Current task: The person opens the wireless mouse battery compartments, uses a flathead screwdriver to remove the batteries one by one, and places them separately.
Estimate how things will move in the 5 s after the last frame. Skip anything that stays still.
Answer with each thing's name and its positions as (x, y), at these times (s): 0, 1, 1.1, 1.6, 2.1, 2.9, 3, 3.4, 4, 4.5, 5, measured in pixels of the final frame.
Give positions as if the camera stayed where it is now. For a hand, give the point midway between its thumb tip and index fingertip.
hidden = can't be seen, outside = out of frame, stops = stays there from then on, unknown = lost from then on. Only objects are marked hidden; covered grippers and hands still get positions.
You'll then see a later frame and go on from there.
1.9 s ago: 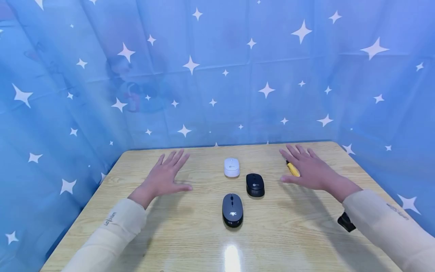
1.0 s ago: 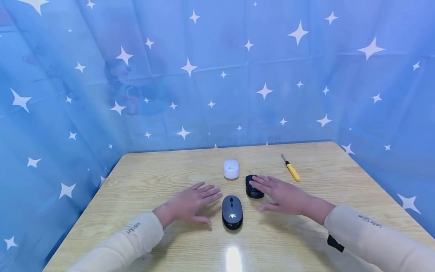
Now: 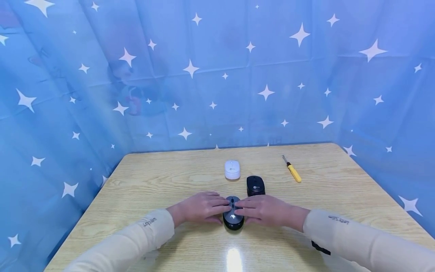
gray and black wireless mouse: (233, 213) (233, 213) (233, 212) (235, 209) (235, 197) (235, 196) (235, 197) (236, 202) (236, 207) stops
left hand: (231, 217) (234, 215) (234, 214) (234, 208) (234, 196) (233, 191) (233, 191) (237, 200) (238, 207) stops
right hand: (246, 218) (244, 215) (245, 213) (247, 207) (248, 195) (248, 187) (248, 188) (249, 191) (250, 195) (243, 191) (240, 196)

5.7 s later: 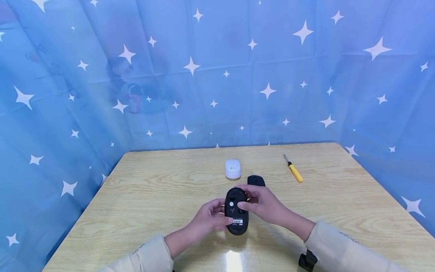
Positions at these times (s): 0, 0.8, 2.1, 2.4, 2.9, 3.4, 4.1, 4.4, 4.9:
black curved battery cover: (239, 193) (240, 187) (265, 196) (266, 205) (267, 214) stops
right hand: (241, 197) (245, 190) (272, 198) (273, 207) (275, 217) stops

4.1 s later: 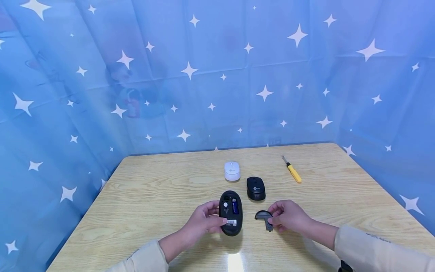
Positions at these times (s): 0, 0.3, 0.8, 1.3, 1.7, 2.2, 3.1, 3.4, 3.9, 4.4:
right hand: (275, 219) (275, 219) (275, 220) (276, 210) (281, 187) (296, 163) (299, 171) (300, 174) (301, 175) (302, 169)

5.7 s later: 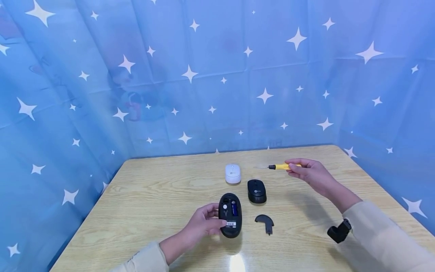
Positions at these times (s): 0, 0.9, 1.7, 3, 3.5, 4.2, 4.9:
gray and black wireless mouse: (230, 215) (231, 217) (233, 220) (235, 220) (236, 223) stops
yellow-handled flathead screwdriver: (279, 167) (264, 174) (257, 180) (241, 195) (242, 194) (245, 185) (245, 184)
blue battery: (235, 209) (236, 210) (238, 212) (239, 212) (241, 216) stops
left hand: (231, 216) (232, 217) (234, 219) (236, 220) (238, 223) stops
right hand: (293, 164) (278, 165) (264, 165) (244, 191) (244, 187) (248, 168) (249, 168)

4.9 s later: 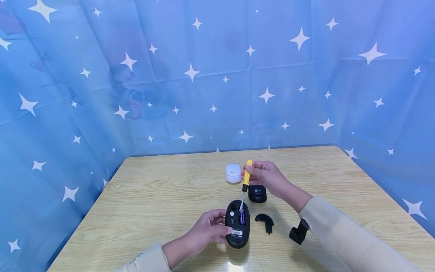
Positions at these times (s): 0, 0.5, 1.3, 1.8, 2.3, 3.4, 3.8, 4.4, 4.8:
yellow-handled flathead screwdriver: (246, 184) (245, 185) (246, 186) (247, 184) (253, 175) (291, 168) (295, 172) (294, 180) (293, 182)
right hand: (250, 168) (249, 171) (250, 174) (252, 171) (259, 161) (297, 152) (299, 158) (298, 169) (298, 172)

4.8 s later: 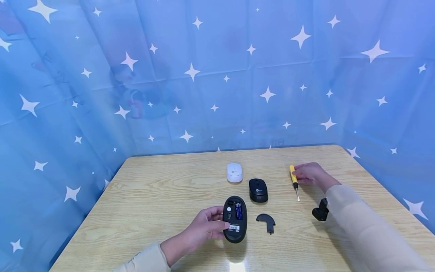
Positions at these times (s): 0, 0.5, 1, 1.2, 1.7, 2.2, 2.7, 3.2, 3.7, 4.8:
right hand: (300, 171) (300, 172) (300, 173) (300, 173) (299, 174) (301, 173) (295, 168) (275, 173) (257, 196) (246, 212)

